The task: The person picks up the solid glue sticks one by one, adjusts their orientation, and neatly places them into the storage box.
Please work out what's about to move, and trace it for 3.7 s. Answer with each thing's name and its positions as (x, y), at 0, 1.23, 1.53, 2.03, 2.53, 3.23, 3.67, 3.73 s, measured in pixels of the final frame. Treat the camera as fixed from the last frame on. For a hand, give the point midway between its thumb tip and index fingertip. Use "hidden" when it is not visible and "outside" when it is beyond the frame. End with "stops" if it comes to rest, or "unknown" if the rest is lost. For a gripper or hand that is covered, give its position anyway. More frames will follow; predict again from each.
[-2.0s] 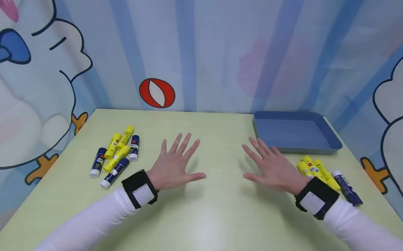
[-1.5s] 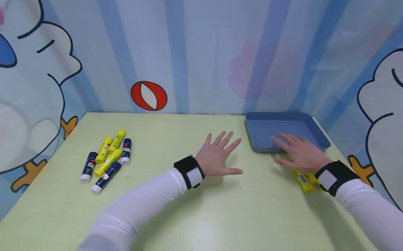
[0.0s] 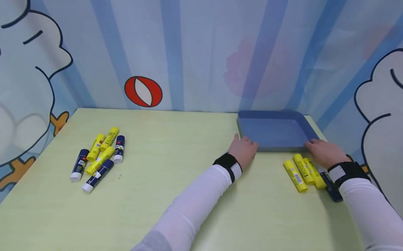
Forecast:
blue rectangular storage tray: (277, 131) (236, 132) (229, 135) (217, 142) (213, 152) (213, 156) stops
left hand: (250, 148) (212, 145) (201, 148) (187, 157) (179, 170) (183, 167) (170, 145) (171, 148)
right hand: (299, 149) (258, 148) (251, 152) (242, 161) (240, 172) (238, 177) stops

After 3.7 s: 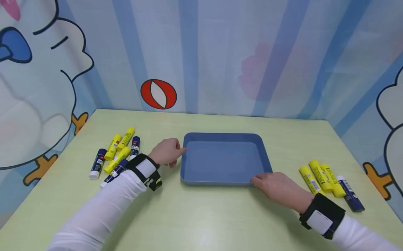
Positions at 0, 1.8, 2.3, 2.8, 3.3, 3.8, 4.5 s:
navy glue stick with white base: (351, 194) (351, 194) (353, 195) (350, 188) (320, 160) (273, 151) (236, 143)
left hand: (184, 150) (185, 157) (184, 156) (184, 157) (185, 157) (188, 138) (221, 145)
right hand: (251, 181) (338, 178) (334, 179) (330, 173) (300, 149) (266, 138) (242, 136)

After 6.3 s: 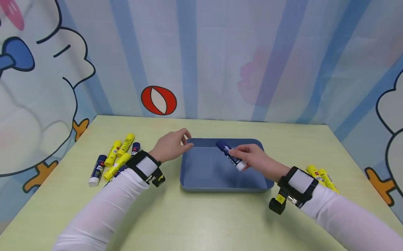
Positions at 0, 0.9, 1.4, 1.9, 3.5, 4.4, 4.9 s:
navy glue stick with white base: (231, 155) (200, 159) (191, 163) (187, 164) (190, 167) stops
yellow glue stick: (329, 183) (329, 183) (329, 183) (329, 183) (329, 183) (331, 186) (327, 175)
left hand: (193, 142) (184, 156) stops
right hand: (227, 152) (200, 157) (192, 161) (189, 162) unknown

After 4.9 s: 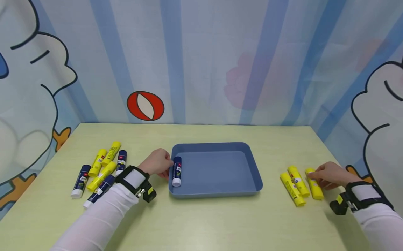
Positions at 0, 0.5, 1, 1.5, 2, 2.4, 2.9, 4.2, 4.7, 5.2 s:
yellow glue stick: (311, 174) (307, 162) (263, 150) (234, 148) (224, 152) (220, 159) (218, 176) (191, 169) (188, 170) (185, 172)
left hand: (174, 162) (174, 161) (176, 148) (210, 149) (213, 154) (208, 156) (208, 166) (174, 166) stops

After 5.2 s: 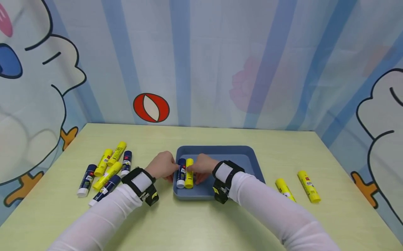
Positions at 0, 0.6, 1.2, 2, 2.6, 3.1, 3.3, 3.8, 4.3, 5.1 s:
yellow glue stick: (309, 187) (309, 187) (309, 187) (309, 186) (293, 169) (247, 159) (234, 155) (211, 169) (203, 172) (198, 174)
right hand: (191, 169) (237, 154) (295, 163) (298, 180) (281, 164) (239, 153) (228, 151) (208, 160) (201, 166) (196, 167)

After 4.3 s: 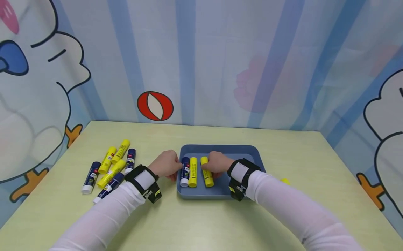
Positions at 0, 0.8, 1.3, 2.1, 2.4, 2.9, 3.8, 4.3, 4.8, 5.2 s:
yellow glue stick: (286, 182) (286, 182) (286, 182) (286, 182) (286, 182) (294, 195) (292, 191) (272, 169) (231, 168) (218, 171)
right hand: (204, 165) (200, 166) (200, 166) (241, 156) (269, 165) (282, 185) (281, 183) (262, 163) (225, 163) (214, 166)

